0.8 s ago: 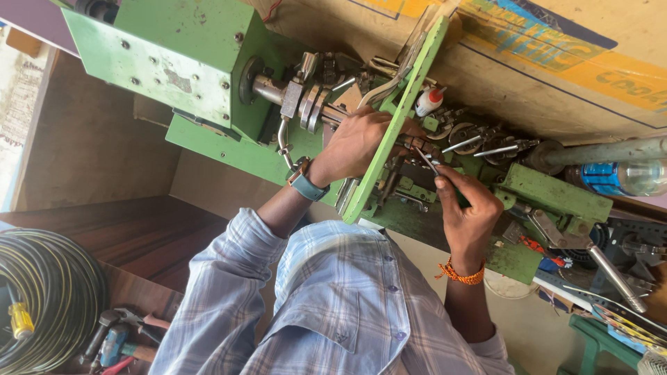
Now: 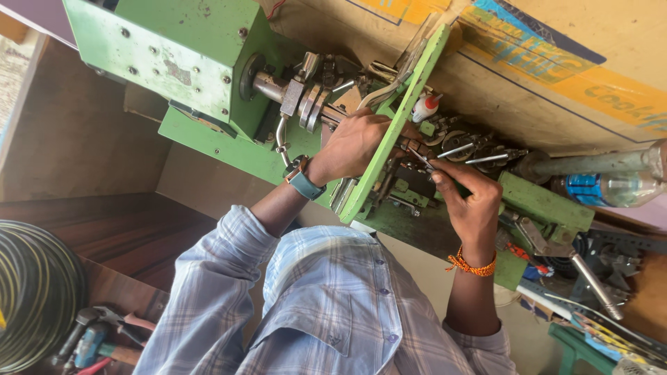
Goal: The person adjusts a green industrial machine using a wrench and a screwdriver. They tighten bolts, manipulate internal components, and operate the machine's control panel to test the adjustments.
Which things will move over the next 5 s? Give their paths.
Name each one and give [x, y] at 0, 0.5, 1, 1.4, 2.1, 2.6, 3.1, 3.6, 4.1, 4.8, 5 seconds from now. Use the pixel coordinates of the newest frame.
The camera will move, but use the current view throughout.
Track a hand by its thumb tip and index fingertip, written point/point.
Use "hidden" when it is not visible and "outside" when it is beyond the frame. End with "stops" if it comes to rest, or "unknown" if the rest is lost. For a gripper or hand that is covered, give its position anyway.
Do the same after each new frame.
green-handled screwdriver: [431, 167] [440, 162] [442, 161] [443, 157] [446, 154] [441, 171] [456, 146] [447, 160] [461, 208] [442, 215] [441, 213]
left hand: [400, 157]/[414, 133] [403, 148]/[415, 132] [403, 144]/[407, 129] [410, 143]/[414, 125] [414, 145]/[409, 130] [414, 145]/[413, 129] [417, 140]/[414, 130] [417, 140]/[414, 128] [424, 145]/[406, 125] [399, 147]/[408, 120] [399, 146]/[411, 122]
right hand: [434, 172]/[438, 158] [444, 167]/[447, 152] [448, 167]/[449, 154] [450, 163]/[448, 146] [454, 158]/[454, 144] [450, 171]/[445, 156] [461, 148]/[462, 134] [459, 169]/[446, 154] [467, 213]/[467, 201] [447, 222]/[445, 210] [446, 221]/[445, 209]

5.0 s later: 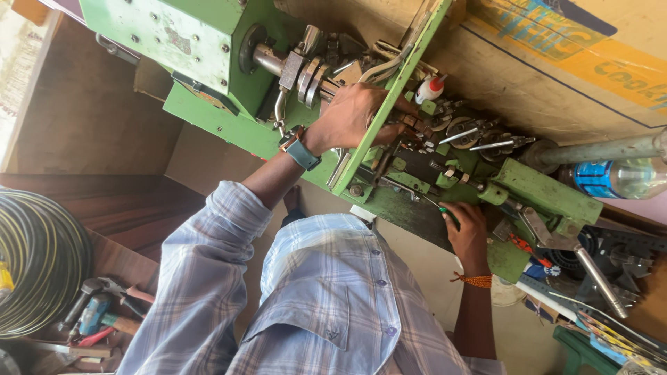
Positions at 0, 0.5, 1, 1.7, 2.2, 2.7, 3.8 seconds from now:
left hand: [392, 133]/[406, 109] [399, 132]/[406, 114] [400, 137]/[410, 113] [250, 116]/[257, 110] [355, 134]/[359, 122] [413, 140]/[421, 126] [384, 131]/[383, 111]
right hand: [444, 215]/[443, 203] [444, 214]/[445, 202] [443, 212]/[446, 197] [429, 139]/[446, 125] [421, 135]/[442, 102] [420, 138]/[440, 113] [392, 130]/[408, 107]

